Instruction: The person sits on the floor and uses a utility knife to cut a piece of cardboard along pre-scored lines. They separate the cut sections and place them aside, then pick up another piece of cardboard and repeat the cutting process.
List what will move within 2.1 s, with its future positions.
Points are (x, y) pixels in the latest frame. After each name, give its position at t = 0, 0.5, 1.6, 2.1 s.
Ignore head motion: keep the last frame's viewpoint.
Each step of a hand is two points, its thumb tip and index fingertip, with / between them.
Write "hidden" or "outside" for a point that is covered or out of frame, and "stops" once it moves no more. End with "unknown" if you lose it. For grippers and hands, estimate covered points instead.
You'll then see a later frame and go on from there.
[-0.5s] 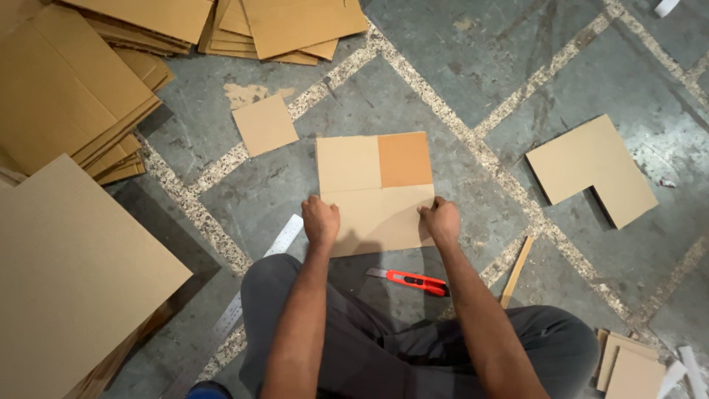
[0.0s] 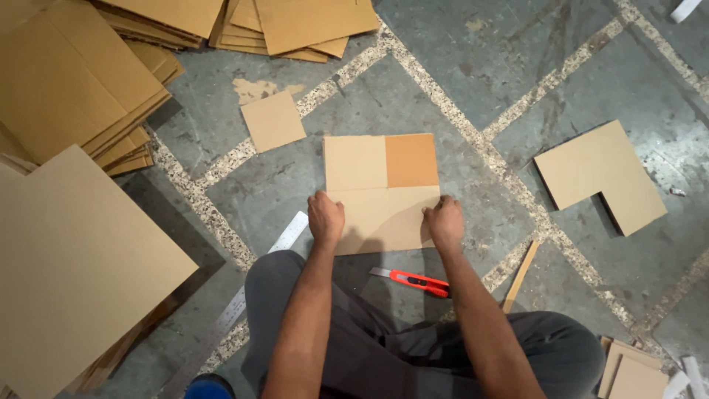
left hand: (339, 202)/(324, 197) (338, 203)/(324, 199) (370, 217)/(374, 164) (371, 222)/(376, 163)
right hand: (425, 208)/(442, 198) (406, 217)/(424, 203) (386, 224)/(411, 192) (413, 278)/(416, 266)

